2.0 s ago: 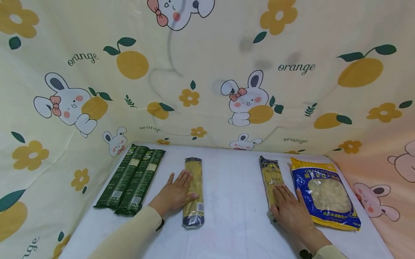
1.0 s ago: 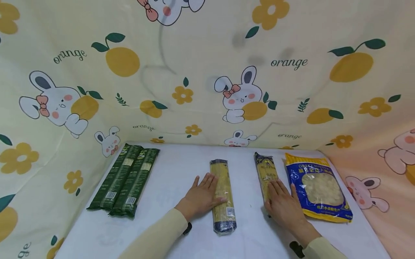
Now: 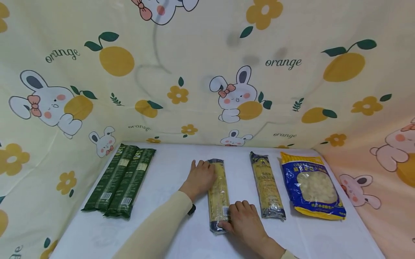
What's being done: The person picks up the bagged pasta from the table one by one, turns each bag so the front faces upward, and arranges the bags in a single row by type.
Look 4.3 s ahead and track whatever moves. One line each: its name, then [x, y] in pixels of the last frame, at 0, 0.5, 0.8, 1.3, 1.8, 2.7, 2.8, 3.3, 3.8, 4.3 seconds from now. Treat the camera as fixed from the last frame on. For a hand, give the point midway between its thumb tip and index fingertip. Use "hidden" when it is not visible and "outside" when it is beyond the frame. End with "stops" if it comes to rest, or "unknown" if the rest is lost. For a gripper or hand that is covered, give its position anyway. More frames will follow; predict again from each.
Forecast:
clear spaghetti bag with navy La Sicilia label: [219, 195] [218, 195] [218, 196] [218, 191] [217, 184] [221, 170] [221, 169] [220, 169] [218, 169] [214, 173]
left hand: [218, 170] [223, 162] [225, 162] [224, 156] [221, 148] [224, 137] [224, 136] [222, 137] [219, 138] [214, 139]
right hand: [230, 219] [229, 221] [229, 221] [229, 220] [228, 216] [228, 200] [228, 199] [223, 201] [222, 203] [228, 202]

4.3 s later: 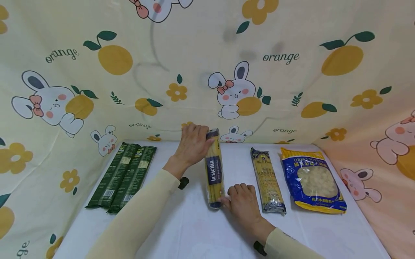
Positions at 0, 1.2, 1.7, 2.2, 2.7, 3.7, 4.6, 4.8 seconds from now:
clear spaghetti bag with navy La Sicilia label: [214, 169] [209, 170] [211, 172] [212, 177] [215, 183] [216, 190] stops
left hand: [214, 135] [205, 135] [207, 137] [211, 142] [214, 148] [216, 168] [215, 197] [216, 197]
right hand: [228, 197] [222, 197] [221, 200] [222, 206] [224, 209] [225, 206] [221, 202] [221, 202]

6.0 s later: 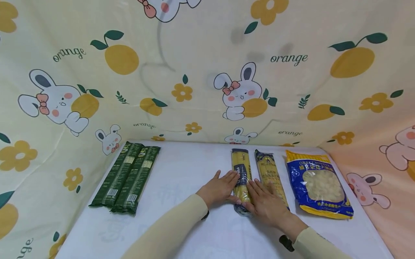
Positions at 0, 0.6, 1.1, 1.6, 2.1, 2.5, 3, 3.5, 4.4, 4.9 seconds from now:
green and red Olivoila spaghetti bag: [137, 178] [137, 178] [137, 178] [137, 178] [137, 178] [137, 179] [148, 180] [173, 184] [205, 195] [205, 196]

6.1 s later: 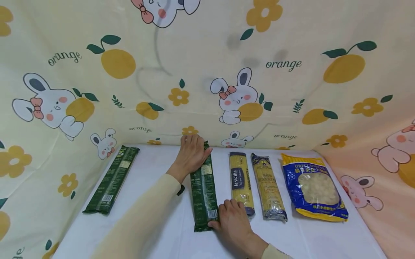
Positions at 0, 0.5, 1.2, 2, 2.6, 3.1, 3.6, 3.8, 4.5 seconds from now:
green and red Olivoila spaghetti bag: [204, 187] [207, 178] [208, 172] [205, 174] [200, 176] [198, 177] [199, 184] [202, 188] [208, 194]
left hand: [209, 148] [213, 141] [214, 136] [208, 137] [199, 141] [195, 141] [195, 145] [197, 148] [205, 156]
right hand: [219, 219] [220, 210] [219, 203] [210, 210] [216, 203] [213, 204] [217, 209] [220, 212] [225, 215]

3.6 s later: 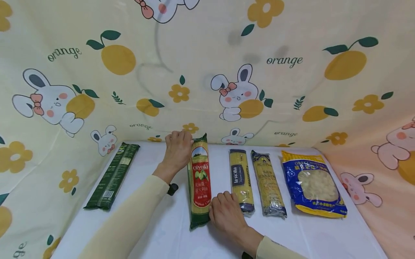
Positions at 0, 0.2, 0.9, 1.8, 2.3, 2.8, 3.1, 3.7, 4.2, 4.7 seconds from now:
green and red Olivoila spaghetti bag: [200, 181] [203, 185] [208, 191] [208, 193] [208, 191] [210, 182] stops
left hand: [195, 142] [197, 145] [205, 153] [209, 191] [209, 204] [211, 194] [211, 192] [189, 178] [138, 172] [126, 176]
right hand: [217, 205] [221, 208] [225, 211] [215, 208] [216, 207] [217, 197] stops

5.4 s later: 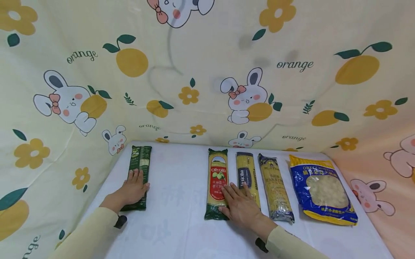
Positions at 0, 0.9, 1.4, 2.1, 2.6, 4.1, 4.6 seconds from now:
green and red Olivoila spaghetti bag: [137, 178] [170, 190] [185, 200] [185, 202] [184, 200] [193, 178] [193, 177]
left hand: [149, 178] [181, 192] [195, 200] [193, 165] [189, 160] [195, 140] [193, 138]
right hand: [224, 197] [224, 196] [225, 197] [202, 228] [202, 227] [198, 214] [196, 213]

